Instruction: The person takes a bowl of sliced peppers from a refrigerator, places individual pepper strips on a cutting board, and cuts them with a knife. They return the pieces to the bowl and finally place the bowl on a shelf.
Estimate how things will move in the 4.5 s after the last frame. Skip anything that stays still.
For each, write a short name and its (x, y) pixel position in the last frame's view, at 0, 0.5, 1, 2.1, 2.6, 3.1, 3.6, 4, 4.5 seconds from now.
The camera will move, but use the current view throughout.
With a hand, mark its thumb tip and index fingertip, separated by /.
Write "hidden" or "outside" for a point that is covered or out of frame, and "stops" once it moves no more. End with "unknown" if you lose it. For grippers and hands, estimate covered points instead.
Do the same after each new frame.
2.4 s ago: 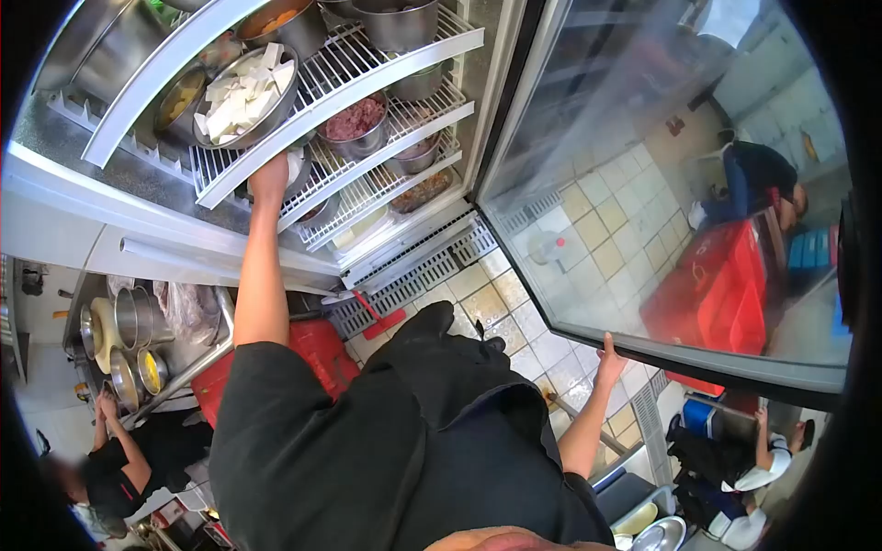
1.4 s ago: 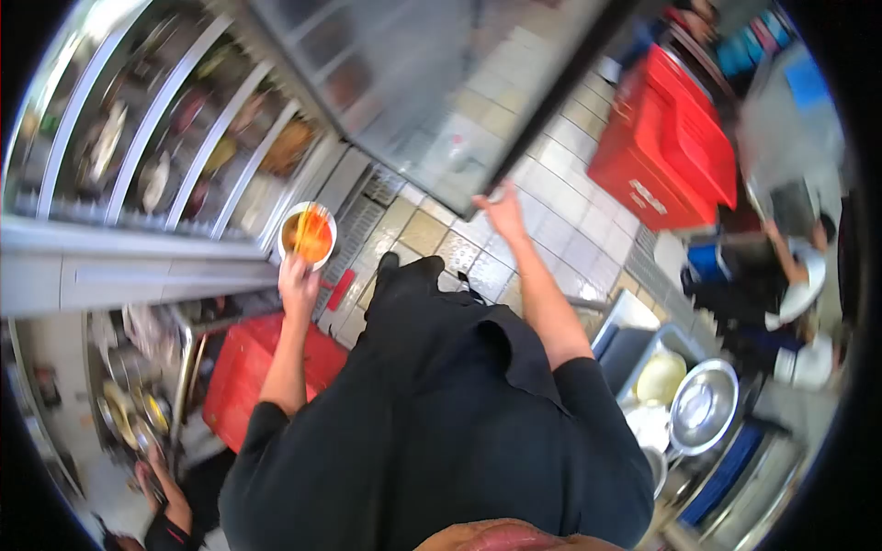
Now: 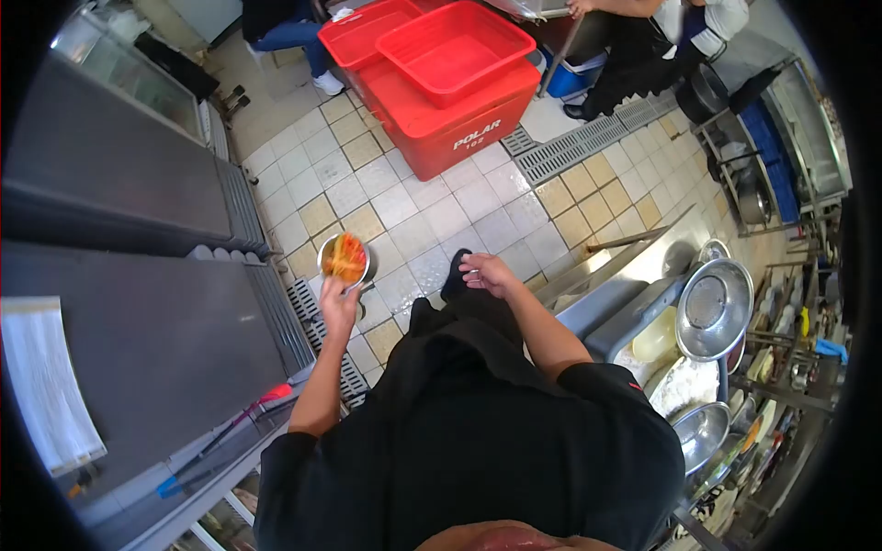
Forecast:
small steel bowl of sliced peppers: (343, 259) (492, 128) (569, 78) (693, 119) (741, 176) (762, 200) (783, 212) (798, 233) (803, 270)
red pepper strip: hidden hidden hidden hidden (765, 171) (767, 200) (792, 209) (806, 231) (808, 280)
left hand: (359, 288)/(349, 288) (483, 160)/(478, 150) (553, 87)/(558, 80) (689, 113)/(684, 116) (740, 168)/(734, 177) (763, 194)/(756, 201) (784, 206)/(776, 211) (798, 229)/(795, 237) (804, 265)/(799, 270)
right hand: (465, 257)/(462, 260) (528, 130)/(507, 130) (583, 95)/(570, 96) (701, 128)/(701, 128) (768, 178)/(769, 179) (767, 203)/(768, 205) (793, 214)/(796, 217) (807, 236)/(809, 239) (810, 287)/(809, 295)

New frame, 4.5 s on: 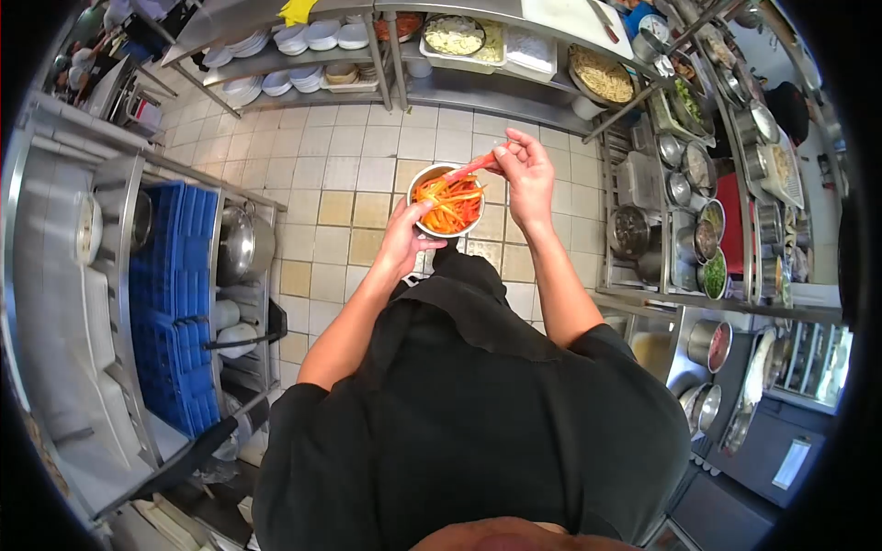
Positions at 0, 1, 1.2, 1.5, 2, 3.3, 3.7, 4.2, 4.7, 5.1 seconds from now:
small steel bowl of sliced peppers: (446, 200) outside outside outside stops
kitchen knife with red handle: (604, 19) (604, 19) (604, 19) (604, 19) (604, 19) (604, 19) (604, 18) (603, 18) (556, 10) (550, 11)
red pepper strip: (471, 167) (547, 47) (534, 17) outside outside outside (551, 12) stops
left hand: (426, 202)/(429, 194) outside outside outside outside outside (546, 7)/(547, 7) stops
right hand: (499, 150)/(505, 133) (558, 42)/(565, 41) (545, 12)/(552, 12) outside outside (590, 23)/(591, 24) (597, 24)/(600, 22) (607, 28)/(610, 24) (573, 17)/(569, 23) (569, 18)/(564, 24)

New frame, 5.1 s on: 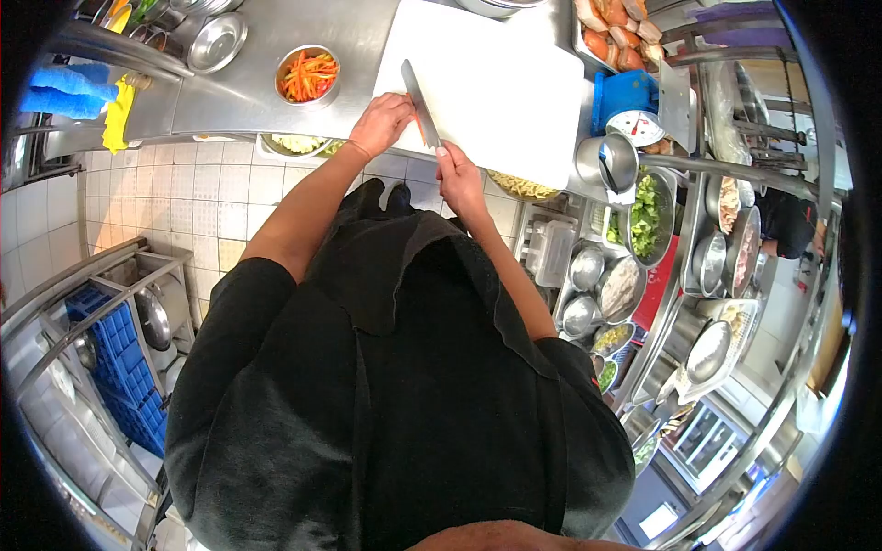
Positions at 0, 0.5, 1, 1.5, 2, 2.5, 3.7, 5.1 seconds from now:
kitchen knife with red handle: (422, 110) (420, 113) (421, 66) (432, 99) (414, 82) (484, 107) stops
left hand: (411, 117)/(414, 109) (411, 118)/(418, 111) (411, 118)/(413, 114) (395, 123)/(392, 117) (384, 120)/(381, 118) (408, 126)/(402, 123) (406, 118)/(409, 114) (313, 72)/(311, 67)
right hand: (440, 151)/(436, 148) (436, 153)/(436, 147) (441, 102)/(436, 102) (446, 145)/(439, 143) (429, 122)/(421, 123) (479, 145)/(497, 133) (471, 150)/(493, 132) (473, 150)/(494, 134)

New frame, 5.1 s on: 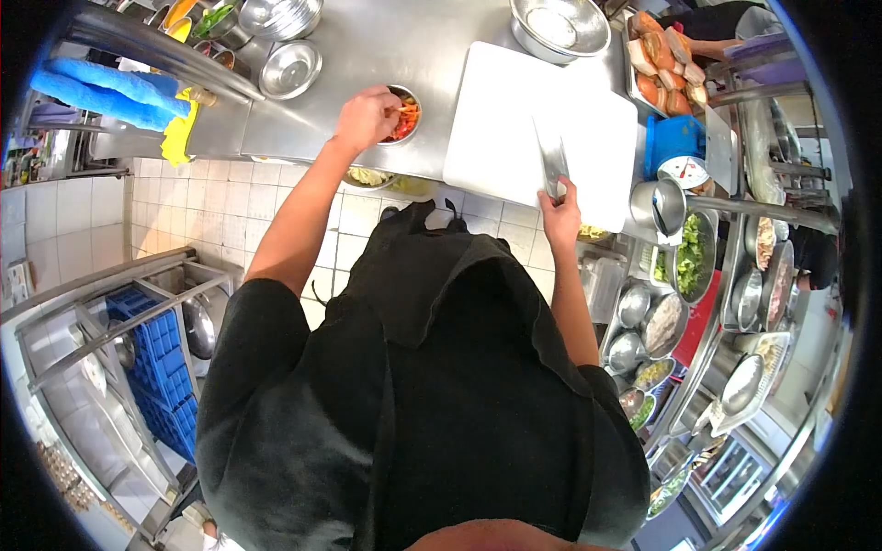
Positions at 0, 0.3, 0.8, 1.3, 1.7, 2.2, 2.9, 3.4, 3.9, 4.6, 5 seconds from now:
kitchen knife with red handle: (553, 158) (552, 155) (558, 160) (540, 158) (555, 170) (533, 170) (510, 164) (513, 171) (510, 170) (528, 126) (549, 155)
orange pepper strip: hidden (373, 70) (504, 148) (506, 135) (506, 167) (505, 165) (507, 183) (507, 183) (507, 183) (505, 187) (499, 172)
left hand: (397, 113)/(395, 107) (375, 71)/(371, 74) (502, 139)/(501, 138) (504, 140)/(506, 137) (497, 186)/(501, 177) (498, 185)/(501, 182) (501, 182)/(505, 181) (501, 182)/(505, 179) (501, 180)/(504, 178) (499, 186)/(503, 183) (492, 168)/(493, 163)
right hand: (542, 196)/(562, 181) (543, 196)/(562, 180) (553, 202)/(559, 189) (534, 204)/(541, 191) (549, 211)/(549, 200) (545, 211)/(529, 215) (526, 207)/(516, 206) (528, 212)/(518, 210) (524, 211)/(517, 205) (546, 162)/(530, 174) (553, 195)/(556, 189)

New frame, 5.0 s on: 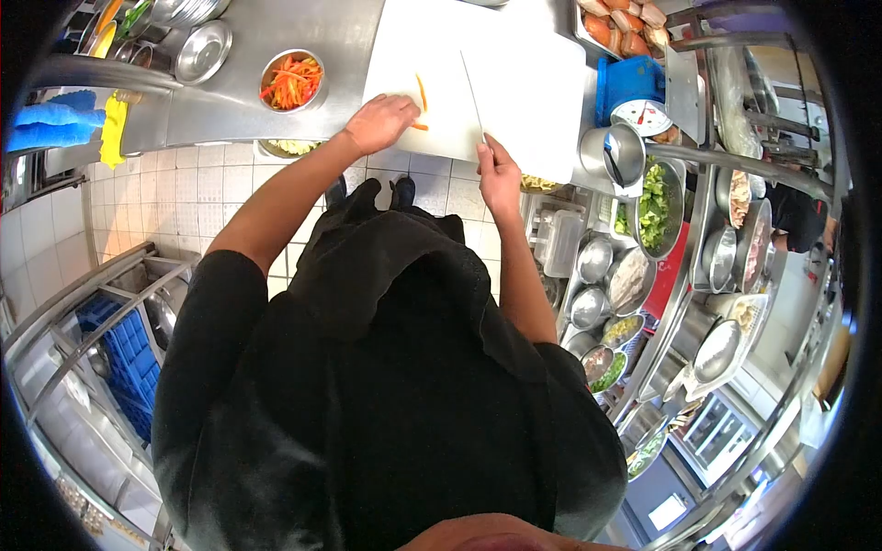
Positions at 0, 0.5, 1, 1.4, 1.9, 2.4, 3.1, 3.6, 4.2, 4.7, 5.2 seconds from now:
kitchen knife with red handle: (474, 102) (487, 100) (493, 107) (483, 97) (412, 117) (409, 119) (396, 73) (455, 88) (465, 103) stops
orange pepper strip: (418, 125) (423, 107) (424, 109) (403, 123) (407, 129) (407, 128) (405, 122) (407, 126) hidden hidden hidden
left hand: (408, 123)/(410, 116) (413, 111)/(413, 105) (410, 108)/(413, 108) (395, 119)/(401, 110) (399, 130)/(402, 126) (401, 130)/(402, 126) (398, 131)/(400, 127) (400, 125)/(404, 117) (392, 128)/(390, 122) (305, 101)/(299, 102) (268, 91)/(265, 84)
right hand: (481, 146)/(486, 139) (497, 150)/(509, 137) (501, 152)/(511, 134) (490, 152)/(496, 144) (431, 166)/(437, 155) (427, 169)/(434, 159) (414, 112)/(419, 101) (460, 132)/(467, 117) (420, 105)/(427, 92) (423, 107)/(432, 108) (400, 100)/(409, 100)

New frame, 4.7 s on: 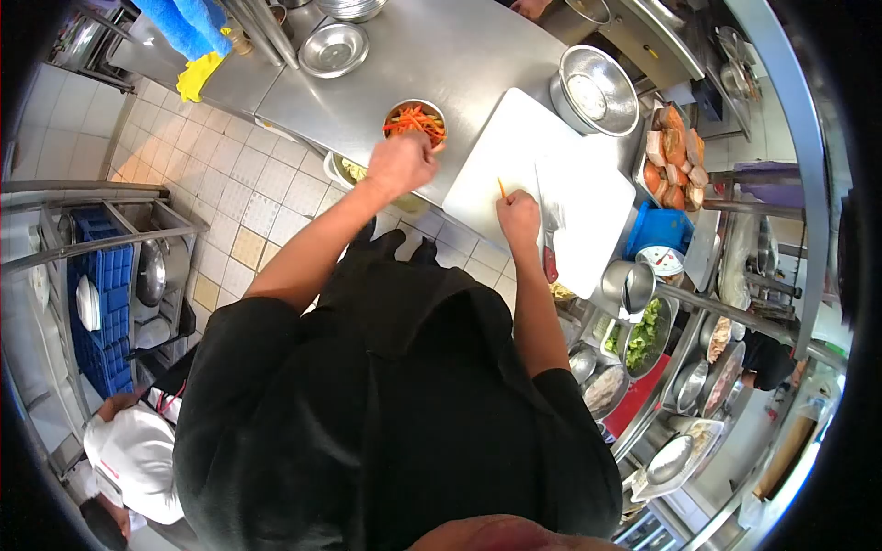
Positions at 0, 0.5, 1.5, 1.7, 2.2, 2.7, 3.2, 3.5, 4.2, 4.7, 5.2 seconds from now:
red pepper strip: hidden hidden (376, 126) (372, 125) (372, 119) (371, 125) (363, 130) (362, 133) (386, 135) (406, 140) (491, 212)
left hand: (431, 157)/(423, 155) (392, 126)/(390, 118) (363, 131)/(361, 132) (358, 133)/(354, 136) (358, 131)/(356, 129) (362, 129)/(360, 128) (347, 135)/(346, 132) (348, 139)/(347, 137) (374, 134)/(378, 129) (386, 137)/(392, 133) (492, 195)/(495, 196)
right hand: (504, 201)/(510, 204) (495, 189)/(500, 192) (409, 143)/(427, 131) (420, 135)/(433, 127) (428, 122)/(440, 115) (407, 131)/(416, 121) (399, 132)/(417, 128) (413, 131)/(425, 126) (436, 137)/(440, 136) (450, 140)/(461, 132) (543, 251)/(556, 239)

